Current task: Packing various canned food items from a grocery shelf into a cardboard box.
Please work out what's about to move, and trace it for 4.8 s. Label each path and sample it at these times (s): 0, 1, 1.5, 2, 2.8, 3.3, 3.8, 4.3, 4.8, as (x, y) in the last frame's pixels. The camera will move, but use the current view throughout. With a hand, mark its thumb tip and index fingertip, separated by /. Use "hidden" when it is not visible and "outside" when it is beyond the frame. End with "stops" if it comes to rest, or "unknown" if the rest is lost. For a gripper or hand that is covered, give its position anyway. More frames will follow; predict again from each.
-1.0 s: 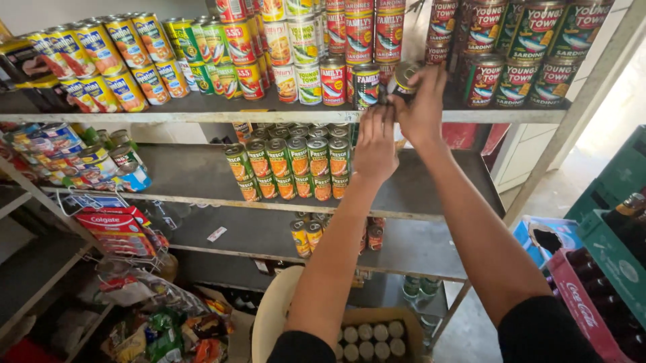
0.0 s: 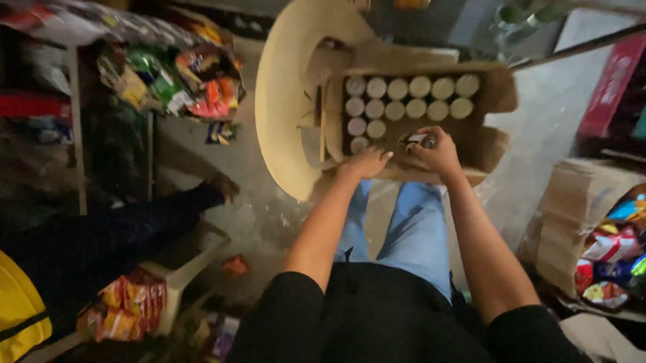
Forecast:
dark-label sardine can: (417, 141) (376, 150) (375, 172) (372, 281) stops
black Family's sardine can: hidden hidden hidden hidden hidden (443, 169) (393, 151) (393, 158) (393, 158)
left hand: (391, 152)/(383, 150) (376, 163)/(368, 154) (404, 123)/(404, 98) unknown
right hand: (411, 146)/(420, 132) (390, 149)/(400, 140) (410, 124)/(409, 110) unknown

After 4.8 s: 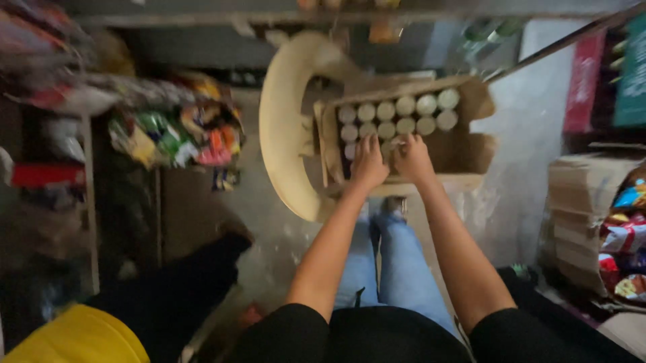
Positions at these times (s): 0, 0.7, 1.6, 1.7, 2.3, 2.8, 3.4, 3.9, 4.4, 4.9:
red Young's Town sardine can: hidden hidden hidden hidden (425, 150) (396, 157) (389, 161) (389, 161) hidden hidden

